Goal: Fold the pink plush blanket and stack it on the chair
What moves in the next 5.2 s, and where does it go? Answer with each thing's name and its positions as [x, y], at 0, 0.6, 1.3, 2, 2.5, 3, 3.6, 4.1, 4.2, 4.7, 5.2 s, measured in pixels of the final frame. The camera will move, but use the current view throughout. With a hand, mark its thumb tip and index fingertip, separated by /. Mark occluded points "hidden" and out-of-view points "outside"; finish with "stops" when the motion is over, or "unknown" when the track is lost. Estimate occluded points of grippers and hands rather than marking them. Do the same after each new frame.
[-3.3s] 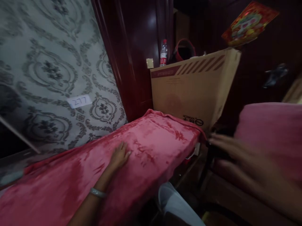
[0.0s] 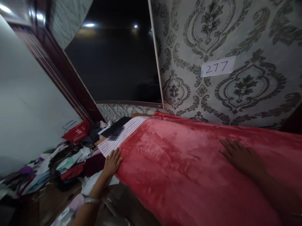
pink plush blanket: [222, 168] [233, 183] [237, 183] [242, 186] [241, 185] [243, 187] [251, 193] [254, 196] [254, 196] [225, 170] [225, 170]
left hand: [120, 159]/[121, 150] [112, 160]/[112, 163] [124, 170]/[126, 166] [127, 174]/[127, 176] [140, 177]/[141, 175] [129, 180]/[127, 183] outside outside outside outside [186, 147]/[183, 136]
right hand: [221, 150]/[220, 141] [218, 156]/[216, 147] [222, 165]/[217, 153] [221, 165]/[217, 153] [221, 165]/[218, 153] [221, 165]/[217, 153] [222, 164]/[219, 153] [222, 164]/[219, 153] [222, 164]/[219, 153] [221, 163]/[219, 152] [218, 161]/[215, 149]

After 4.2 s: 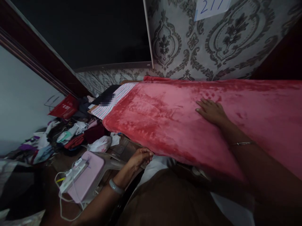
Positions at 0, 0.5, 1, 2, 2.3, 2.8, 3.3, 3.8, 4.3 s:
pink plush blanket: [212, 126] [198, 114] stops
left hand: [155, 154]/[152, 156] [153, 162]/[148, 165] [170, 99]/[168, 91] [172, 96]/[170, 90] [177, 94]/[173, 89] [194, 95]/[194, 89] [195, 93]/[195, 88] [197, 92]/[196, 88] [202, 95]/[203, 89]
right hand: [196, 108]/[195, 102] [195, 108]/[195, 102] [193, 107]/[193, 100] outside [256, 107]/[258, 97] [285, 90]/[289, 84] outside outside outside

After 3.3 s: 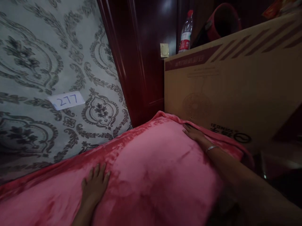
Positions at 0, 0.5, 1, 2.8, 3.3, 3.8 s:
pink plush blanket: [125, 182] [125, 182] [125, 182] [125, 182] [129, 203] [124, 209]
left hand: [105, 173]/[104, 164] [106, 172]/[105, 164] [112, 172]/[111, 163] outside outside outside
right hand: [184, 130]/[184, 126] [205, 143]/[204, 136] [179, 159]/[176, 147] unknown

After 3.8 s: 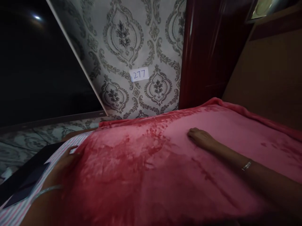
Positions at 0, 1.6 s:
right hand: [191, 137]/[189, 139] [198, 144]/[193, 140]

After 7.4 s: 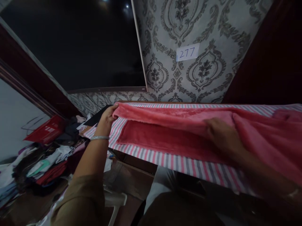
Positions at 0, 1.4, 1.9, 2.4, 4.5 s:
pink plush blanket: [217, 132] [217, 134] [208, 140] [201, 140] [182, 132]
left hand: [120, 103]/[119, 105] [125, 128]/[122, 131] [108, 128]/[106, 132] [110, 134]/[109, 137] [128, 104]/[127, 107]
right hand: [209, 127]/[202, 125] [206, 153]/[196, 150] [193, 159]/[179, 156] [180, 145]/[177, 146] [146, 135]/[142, 125]

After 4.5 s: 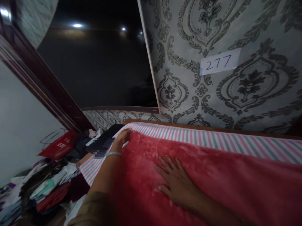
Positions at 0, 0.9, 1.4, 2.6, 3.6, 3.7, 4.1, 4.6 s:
pink plush blanket: [222, 185] [225, 193] [224, 194] outside [259, 200] [266, 206] outside outside
left hand: [135, 127]/[134, 131] [129, 144]/[128, 146] [128, 147]/[125, 150] unknown

